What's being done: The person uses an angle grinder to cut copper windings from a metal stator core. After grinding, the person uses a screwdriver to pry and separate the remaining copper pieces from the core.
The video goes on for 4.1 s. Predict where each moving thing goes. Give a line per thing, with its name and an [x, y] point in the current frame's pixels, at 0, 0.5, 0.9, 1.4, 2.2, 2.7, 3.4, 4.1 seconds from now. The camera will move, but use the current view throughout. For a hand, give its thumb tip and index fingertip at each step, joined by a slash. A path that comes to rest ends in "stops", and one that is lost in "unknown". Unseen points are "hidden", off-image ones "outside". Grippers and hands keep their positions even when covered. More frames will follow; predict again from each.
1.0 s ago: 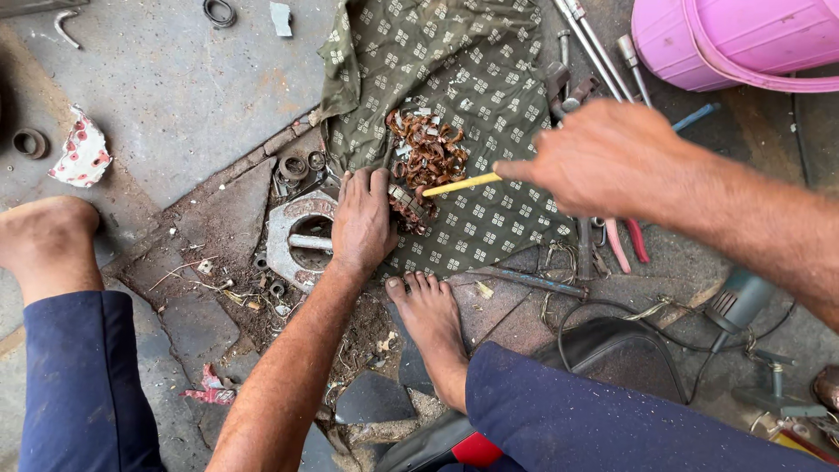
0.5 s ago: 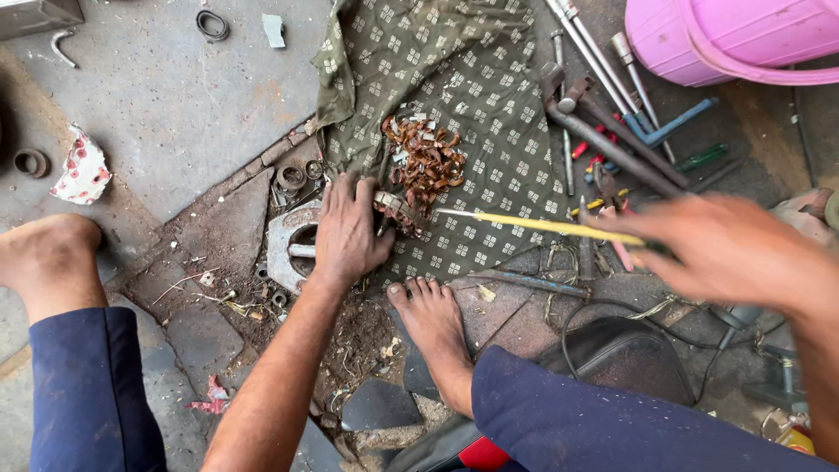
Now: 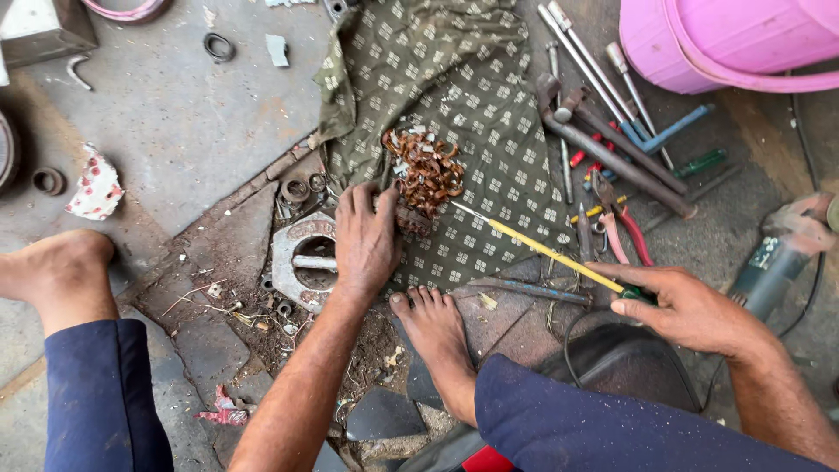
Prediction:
yellow-shafted screwdriver with green handle: [557, 257] [513, 275] [521, 274] [531, 265] [484, 284] [526, 235] [513, 173] [501, 253]
metal stator core with copper windings: [404, 219] [381, 222] [396, 221] [404, 210] [383, 197] [394, 215] [388, 215] [387, 216]
left hand: [388, 222]/[390, 191] [382, 237]/[359, 200] [386, 226]/[383, 198] [414, 194]/[390, 193] [394, 174]/[373, 186] [410, 200]/[388, 206] [398, 200]/[380, 205] [394, 199]/[380, 208]
right hand: [609, 309]/[586, 263] [563, 323]/[539, 277] [573, 318]/[544, 276] [572, 304]/[547, 262] [506, 328]/[492, 284] [558, 255]/[551, 232] [559, 172]/[541, 151] [523, 268]/[516, 256]

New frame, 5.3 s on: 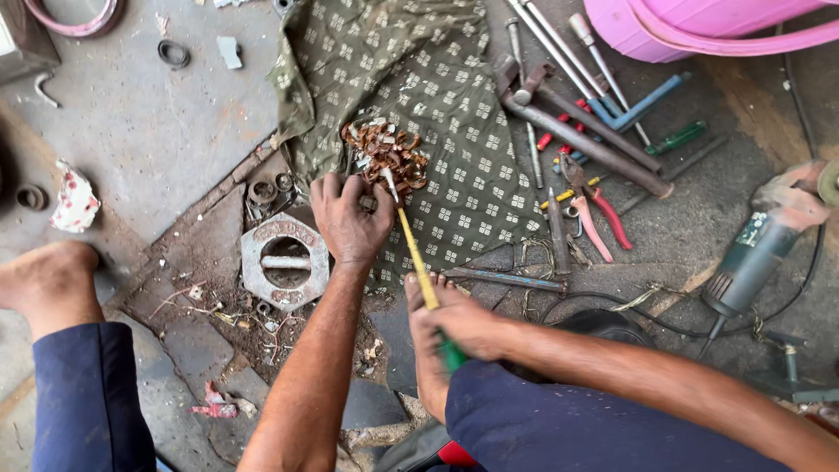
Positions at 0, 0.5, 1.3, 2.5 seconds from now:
yellow-shafted screwdriver with green handle: [422, 275] [470, 252] [475, 244] [490, 267]
metal stator core with copper windings: [368, 203] [373, 211] [368, 216] [363, 228]
left hand: [377, 183]/[365, 192] [384, 201]/[373, 202] [373, 209]/[355, 188] [367, 214]/[354, 223]
right hand: [419, 313]/[411, 308] [469, 269]/[492, 263] [486, 292]/[503, 287] [551, 300]/[518, 263]

